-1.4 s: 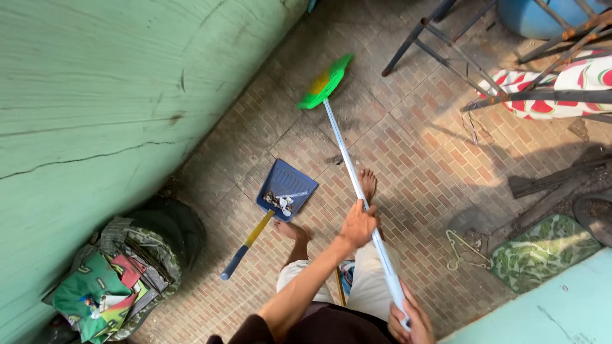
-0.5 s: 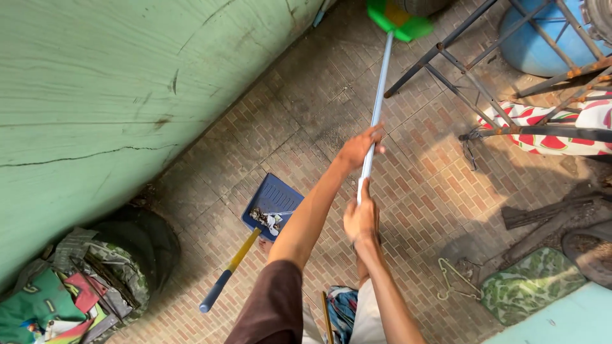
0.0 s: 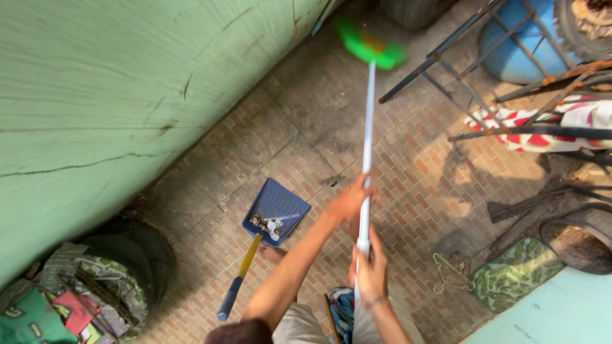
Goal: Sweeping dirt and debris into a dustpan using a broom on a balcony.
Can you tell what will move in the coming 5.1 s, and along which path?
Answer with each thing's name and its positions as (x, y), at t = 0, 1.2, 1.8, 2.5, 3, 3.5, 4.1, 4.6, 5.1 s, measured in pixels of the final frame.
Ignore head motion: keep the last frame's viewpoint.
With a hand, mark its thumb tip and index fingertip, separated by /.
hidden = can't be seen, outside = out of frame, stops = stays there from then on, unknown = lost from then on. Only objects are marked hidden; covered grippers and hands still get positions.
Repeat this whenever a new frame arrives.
green broom with pale blue handle: (368, 139) (357, 87) (377, 124) (348, 186) (387, 78) (367, 176) (360, 158) (349, 203) (343, 228)
left hand: (375, 199)/(373, 196) (226, 280)/(220, 247) (242, 273)/(228, 241) (236, 271)/(220, 240) (188, 326)/(170, 297) (203, 328)/(185, 300) outside/(184, 322) outside/(192, 326) outside/(189, 335)
right hand: (357, 251)/(368, 227) (335, 144)/(351, 131) (370, 238)/(379, 216) (376, 292)/(380, 269) (360, 143)/(370, 133) (383, 275)/(391, 250) (361, 239)/(366, 224) (370, 287)/(368, 261) (376, 308)/(380, 284)

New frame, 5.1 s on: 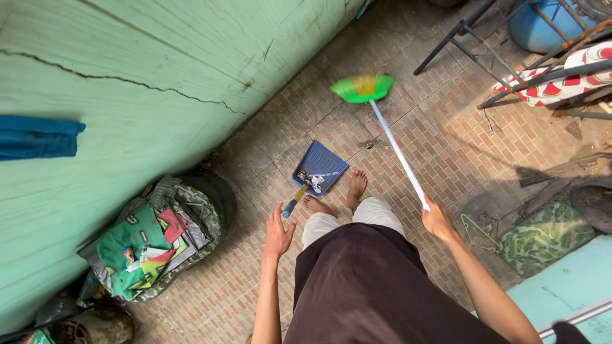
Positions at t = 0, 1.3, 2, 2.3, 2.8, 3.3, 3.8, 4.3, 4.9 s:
green broom with pale blue handle: (394, 145) (405, 179) (418, 214) (406, 172) (411, 154) (437, 81) (383, 131) (404, 57) (351, 168)
blue dustpan with yellow handle: (318, 172) (318, 172) (301, 212) (303, 204) (322, 175) (333, 118) (312, 85) (309, 86) (311, 94)
left hand: (296, 221)/(279, 202) (296, 265)/(277, 248) (290, 252)/(274, 243) (287, 248)/(275, 240) (296, 218)/(297, 211) (299, 155)/(300, 151) (301, 125)/(302, 119) (288, 115)/(289, 110) (283, 116)/(284, 112)
right hand: (421, 209)/(425, 192) (463, 249)/(462, 232) (478, 287)/(475, 267) (458, 254)/(458, 235) (437, 231)/(439, 215) (442, 158)/(446, 141) (392, 209)/(398, 196) (383, 128)/(396, 114) (342, 255)/(348, 245)

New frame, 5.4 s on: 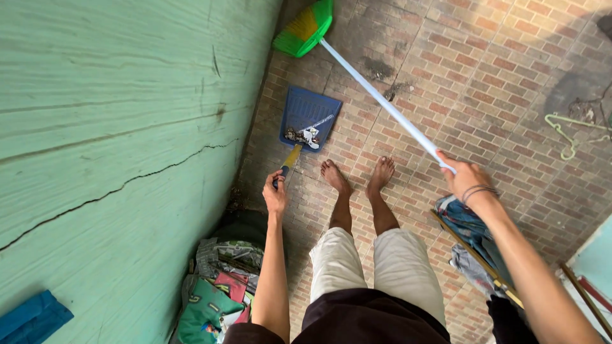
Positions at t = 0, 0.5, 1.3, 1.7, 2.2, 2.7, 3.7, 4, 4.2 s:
green broom with pale blue handle: (368, 88) (457, 172) (444, 174) (419, 186) (451, 153) (434, 149) (462, 135) (472, 139) (465, 137)
blue dustpan with yellow handle: (308, 122) (308, 135) (335, 108) (335, 111) (330, 118) (328, 116) (319, 116) (319, 105) (334, 87)
left hand: (280, 177)/(280, 172) (283, 177)/(284, 172) (320, 142)/(322, 136) (315, 142)/(316, 136) (311, 145)/(310, 141) (300, 151)/(301, 146) (299, 177)/(288, 178) (305, 200)/(294, 203) (330, 212)/(319, 213)
right hand: (443, 169)/(437, 152) (539, 295)/(541, 275) (468, 301)/(479, 281) (484, 320)/(490, 296) (509, 260)/(510, 234) (528, 275)/(528, 249) (525, 258)/(533, 232) (528, 265)/(534, 241) (537, 266)/(543, 241)

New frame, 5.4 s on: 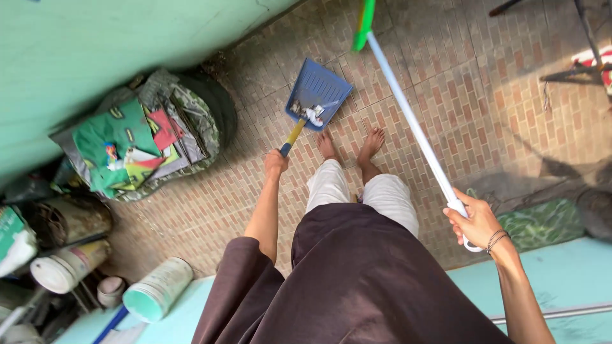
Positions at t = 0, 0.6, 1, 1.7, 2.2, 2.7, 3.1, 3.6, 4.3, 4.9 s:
green broom with pale blue handle: (409, 117) (289, 164) (394, 135) (378, 153) (475, 105) (431, 84) (469, 138) outside outside outside
blue dustpan with yellow handle: (316, 99) (287, 174) (281, 168) (292, 180) (306, 92) stops
left hand: (289, 156)/(278, 152) (272, 218)/(268, 211) (273, 209)/(262, 199) (284, 209)/(267, 196) (295, 206)/(276, 193) (299, 190)/(285, 176) (355, 162)/(351, 145) (358, 106)/(357, 83) (314, 1)/outside outside
right hand: (444, 212)/(447, 185) (355, 199)/(345, 182) (471, 190)/(467, 172) (468, 196)/(455, 181) (565, 173)/(549, 153) (451, 152)/(453, 138) (490, 216)/(492, 198) (483, 39)/(493, 25) (465, 51)/(476, 32) (405, 59)/(415, 46)

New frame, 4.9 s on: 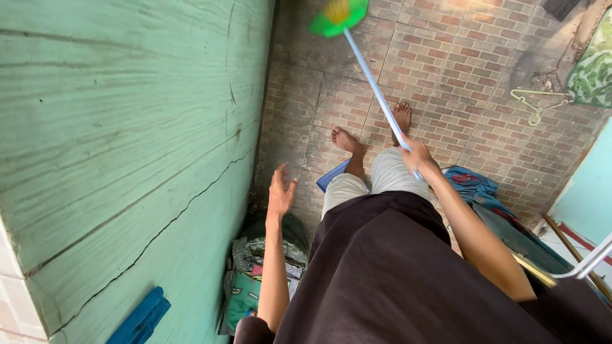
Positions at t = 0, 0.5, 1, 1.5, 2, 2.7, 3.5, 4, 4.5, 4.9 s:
green broom with pale blue handle: (375, 88) (368, 86) (382, 109) (435, 116) (436, 81) outside (429, 85) outside (390, 32) outside
left hand: (295, 180)/(284, 163) (313, 157)/(298, 135) (313, 158)/(298, 135) (320, 156)/(311, 132) (343, 170)/(337, 149) (389, 164)/(381, 144) (382, 171)/(374, 153) (353, 178)/(343, 163) (338, 155)/(328, 139) (330, 145)/(321, 127)
right hand: (402, 148)/(400, 133) (404, 155)/(403, 136) (434, 171)/(432, 158) (472, 208)/(476, 193) (435, 181)/(443, 166) (464, 66)/(469, 54) (481, 173)/(479, 156) (400, 45)/(404, 33) (419, 131)/(423, 114) (383, 51)/(387, 39)

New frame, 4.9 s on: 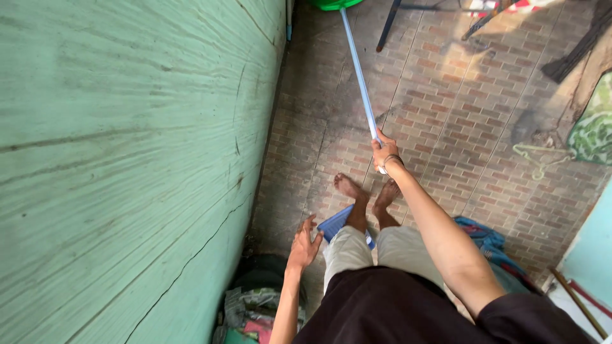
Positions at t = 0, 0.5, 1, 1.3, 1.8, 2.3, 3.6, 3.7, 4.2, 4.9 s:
green broom with pale blue handle: (360, 75) (401, 177) (394, 149) (447, 202) (498, 101) (486, 105) (425, 148) (419, 146) (445, 218) (455, 180)
left hand: (321, 233)/(312, 213) (317, 247)/(309, 228) (314, 251)/(306, 233) (334, 242)/(325, 224) (352, 255)/(341, 238) (385, 261)/(372, 245) (312, 296)/(301, 279) (308, 297)/(299, 279) (324, 277)/(315, 258) (356, 266)/(348, 246)
right hand: (373, 140)/(377, 128) (454, 270)/(453, 251) (441, 220)/(438, 202) (505, 299)/(503, 280) (496, 170)/(495, 157) (511, 177)/(514, 162) (424, 213)/(428, 199) (415, 213)/(419, 198) (471, 297)/(472, 278) (467, 247)/(463, 237)

